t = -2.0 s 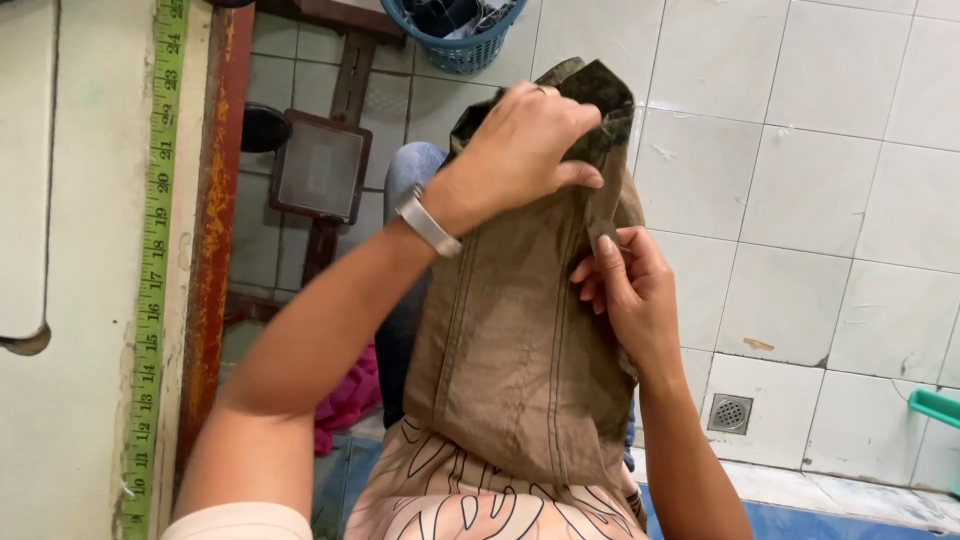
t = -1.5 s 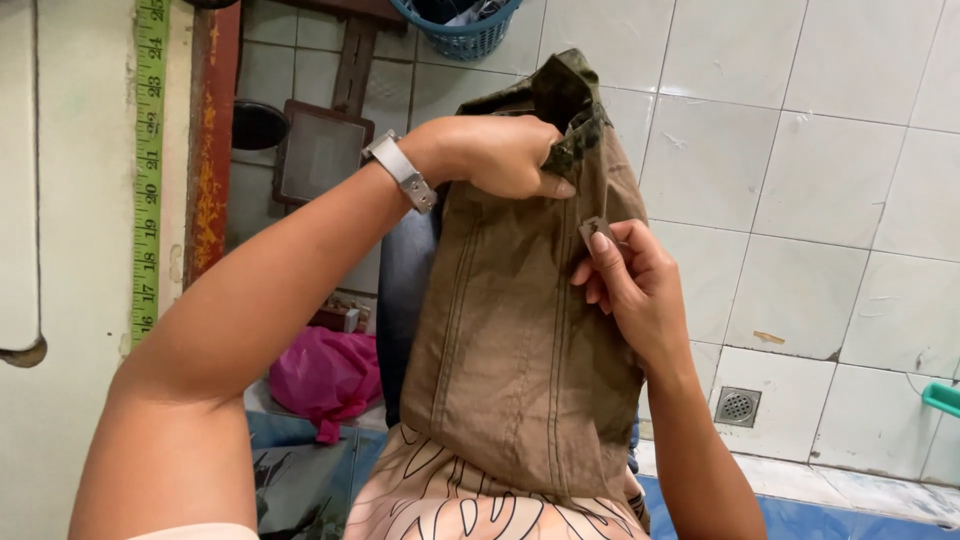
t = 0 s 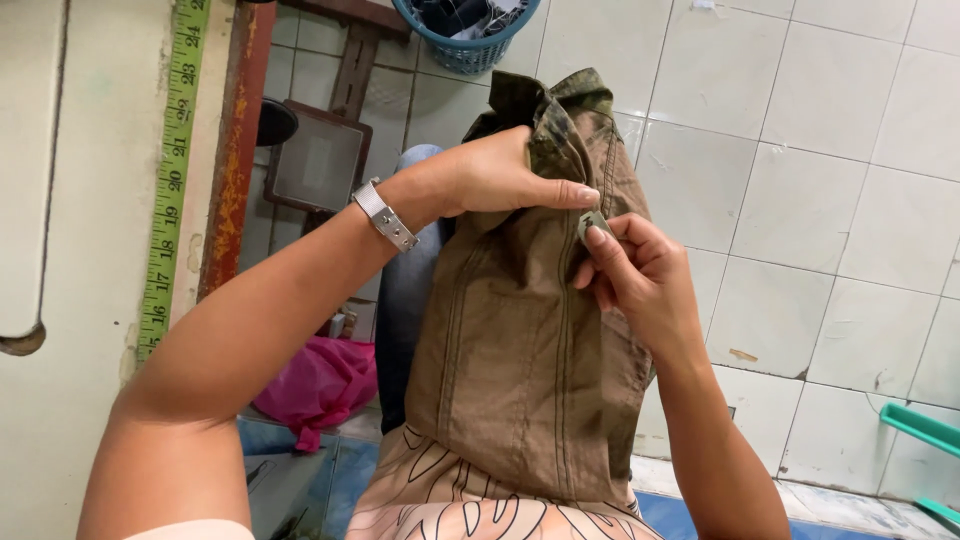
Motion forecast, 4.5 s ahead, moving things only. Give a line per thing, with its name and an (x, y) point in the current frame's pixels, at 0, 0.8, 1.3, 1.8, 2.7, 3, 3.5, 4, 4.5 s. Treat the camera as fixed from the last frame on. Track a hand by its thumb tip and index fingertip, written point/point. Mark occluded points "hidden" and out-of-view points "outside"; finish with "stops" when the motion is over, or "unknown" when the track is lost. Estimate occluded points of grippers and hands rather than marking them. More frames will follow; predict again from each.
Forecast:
left hand: (583, 199)/(572, 160) (607, 203)/(593, 164) (609, 201)/(606, 165) (598, 195)/(599, 164) (601, 188)/(600, 162) (603, 191)/(606, 165) (591, 174)/(591, 161) (623, 209)/(593, 165) (590, 208)/(598, 160)
right hand: (595, 227)/(587, 241) (606, 220)/(594, 236) (607, 224)/(600, 239) (600, 230)/(598, 243) (601, 228)/(598, 242) (602, 232)/(598, 242) (608, 220)/(603, 231) (605, 209)/(596, 219) (602, 210)/(592, 220)

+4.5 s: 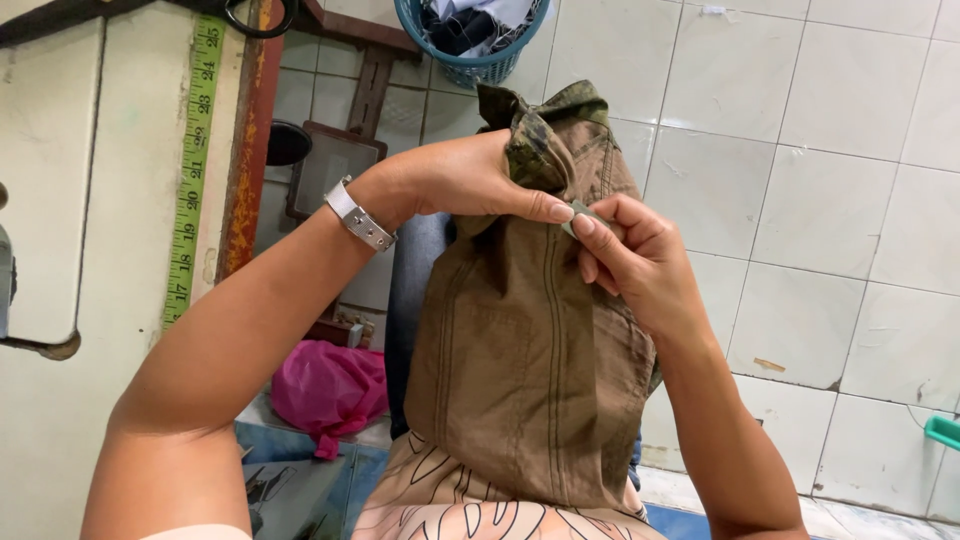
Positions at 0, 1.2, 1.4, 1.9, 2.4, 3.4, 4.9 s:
small metal razor blade: (579, 219) (569, 233) (568, 234) (566, 237) (560, 243) (573, 249) (568, 262)
left hand: (570, 216)/(583, 170) (568, 183)/(553, 203) (575, 183)/(541, 212) (556, 191)/(564, 178) (554, 252)/(481, 234) (566, 226)/(512, 232) (571, 209)/(501, 237)
right hand: (584, 218)/(576, 227) (562, 233)/(567, 255) (563, 232)/(564, 256) (561, 240)/(565, 263) (551, 250)/(554, 263) (566, 248)/(564, 272) (566, 268)/(575, 293)

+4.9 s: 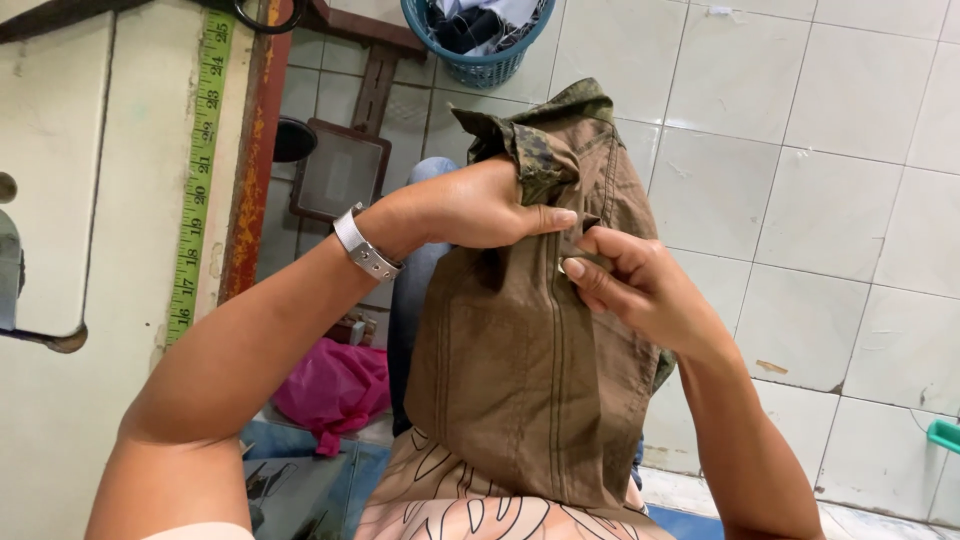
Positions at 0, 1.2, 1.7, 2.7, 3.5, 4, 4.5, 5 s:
brown inside-out camouflage trousers: (534, 300) (529, 295) (531, 278) (510, 301) stops
small metal razor blade: (574, 260) (616, 248) (602, 261) (577, 285) (575, 284) (569, 286) (566, 295) (564, 298)
left hand: (579, 207)/(509, 234) (565, 188)/(561, 176) (514, 224)/(479, 216) (554, 256)/(564, 204) (569, 255)/(572, 187) (569, 247)/(570, 178) (568, 237)/(566, 169) (572, 234)/(570, 164)
right hand: (572, 265)/(582, 291) (619, 263)/(608, 279) (502, 393)/(520, 399) (579, 292)/(571, 306) (571, 298)/(575, 318) (563, 297)/(570, 313) (565, 310)/(571, 322) (559, 308)/(566, 320)

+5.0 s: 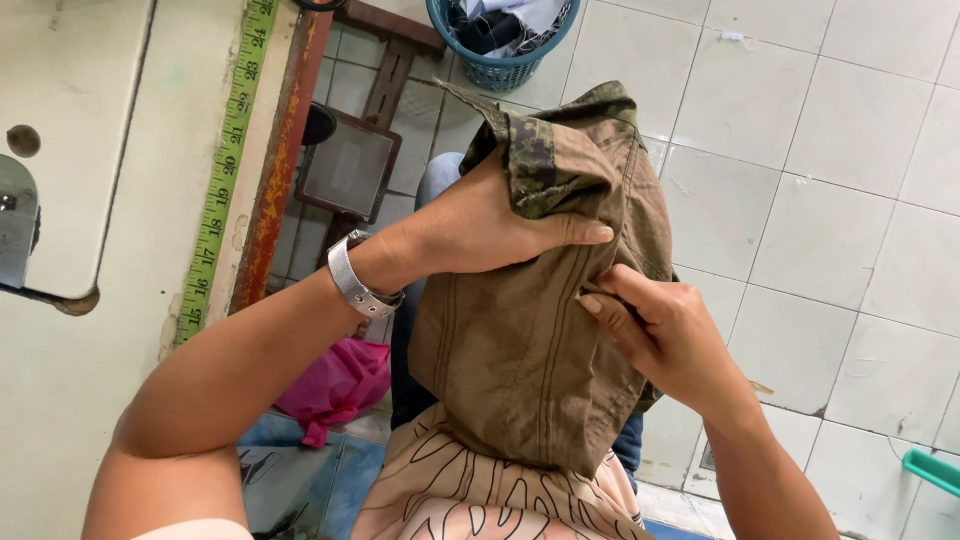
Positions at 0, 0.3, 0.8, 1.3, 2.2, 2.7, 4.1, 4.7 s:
small metal razor blade: (593, 293) (589, 297) (589, 302) (586, 260) (572, 287) (573, 284) (578, 289) (575, 299)
left hand: (617, 226)/(613, 161) (610, 202)/(613, 146) (600, 203)/(606, 155) (563, 259)/(537, 226) (582, 273)/(559, 226) (579, 270)/(553, 225) (573, 269)/(560, 209) (595, 263)/(586, 206)
right hand: (588, 302)/(593, 315) (585, 308)/(590, 320) (590, 318)/(615, 337) (574, 269)/(593, 285) (576, 292)/(576, 319) (578, 291)/(575, 314) (575, 295)/(582, 322) (572, 309)/(579, 333)

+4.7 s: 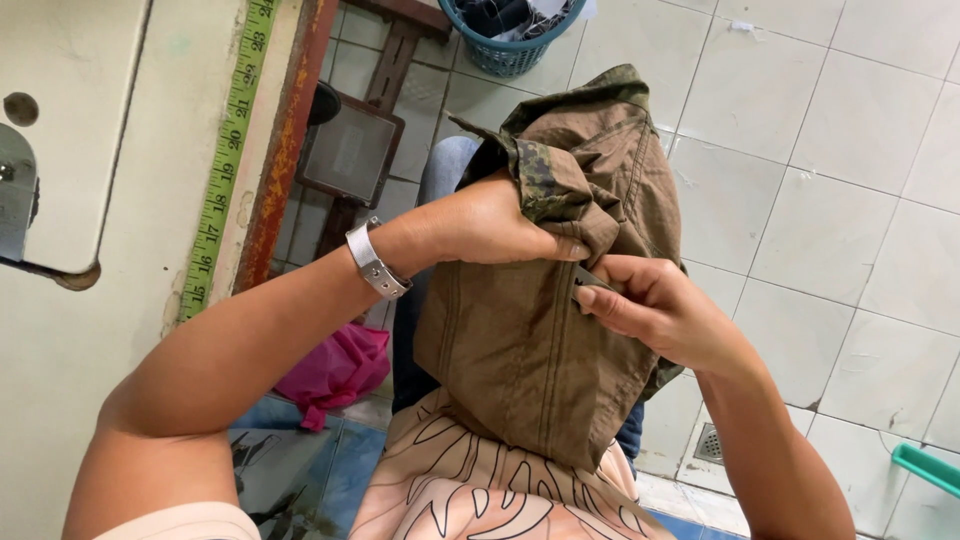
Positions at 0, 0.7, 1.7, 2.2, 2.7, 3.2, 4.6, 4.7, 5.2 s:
brown inside-out camouflage trousers: (549, 279) (546, 277) (574, 267) (571, 255) (565, 255) stops
small metal razor blade: (586, 285) (596, 270) (642, 286) (677, 298) (607, 281) (595, 282) (619, 293) (601, 294) (588, 296)
left hand: (610, 248)/(600, 191) (597, 251)/(578, 190) (598, 276)/(579, 288) (598, 276)/(588, 288) (577, 277)/(571, 287) (573, 277)/(569, 287) (580, 289)/(561, 298) (578, 290)/(561, 298) (569, 292)/(560, 299)
right hand: (584, 295)/(590, 319) (599, 284)/(602, 301) (639, 291)/(630, 319) (673, 297)/(652, 318) (599, 283)/(604, 298) (587, 288)/(593, 295) (615, 299)/(607, 318) (603, 300)/(605, 324) (583, 302)/(587, 312)

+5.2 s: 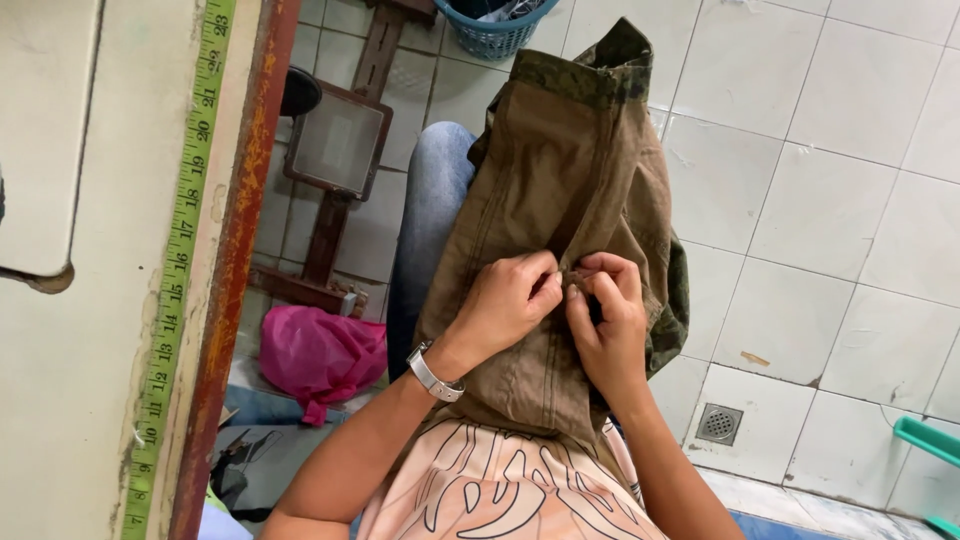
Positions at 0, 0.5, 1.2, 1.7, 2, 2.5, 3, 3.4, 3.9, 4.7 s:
small metal razor blade: (579, 280) (572, 282) (570, 283) (600, 275) (585, 289) (570, 292) (562, 297) (562, 294) (620, 271) (568, 288)
right hand: (574, 287)/(578, 297) (568, 288)/(578, 297) (572, 291)/(586, 302) (597, 283)/(593, 300) (579, 296)/(584, 310) (566, 299)/(573, 306) (567, 303)/(580, 311) (561, 307)/(579, 312) (617, 273)/(612, 300) (570, 293)/(579, 298)

